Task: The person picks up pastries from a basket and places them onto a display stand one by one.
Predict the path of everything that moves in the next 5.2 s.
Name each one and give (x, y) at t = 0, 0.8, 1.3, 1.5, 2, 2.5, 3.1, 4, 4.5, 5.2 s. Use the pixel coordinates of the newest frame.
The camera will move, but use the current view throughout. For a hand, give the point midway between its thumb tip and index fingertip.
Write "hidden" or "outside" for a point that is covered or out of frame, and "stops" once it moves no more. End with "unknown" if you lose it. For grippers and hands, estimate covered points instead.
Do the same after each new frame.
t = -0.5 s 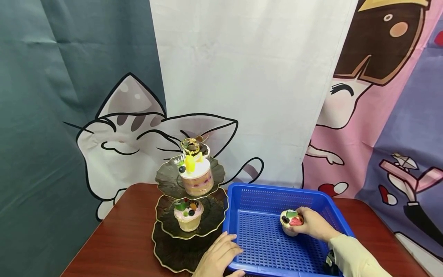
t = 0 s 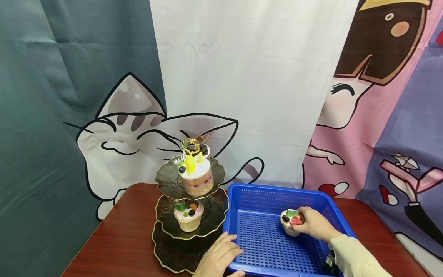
cupcake with strawberry and green leaf topping: (291, 222) (291, 217) (289, 218) (288, 218) (287, 217) (285, 215) (274, 211) (258, 207) (243, 202) (232, 198)
right hand: (293, 224) (292, 220) (289, 220) (289, 219) (288, 218) (286, 216) (275, 211) (259, 206) (245, 201) (232, 197)

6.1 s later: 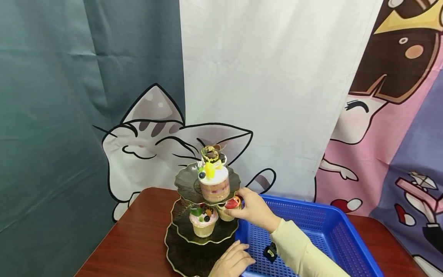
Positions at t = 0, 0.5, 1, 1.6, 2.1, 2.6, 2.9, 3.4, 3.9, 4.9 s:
right hand: (229, 207) (226, 209) (225, 207) (225, 207) (225, 208) (228, 208) (231, 204) (236, 204) (241, 205) (257, 216)

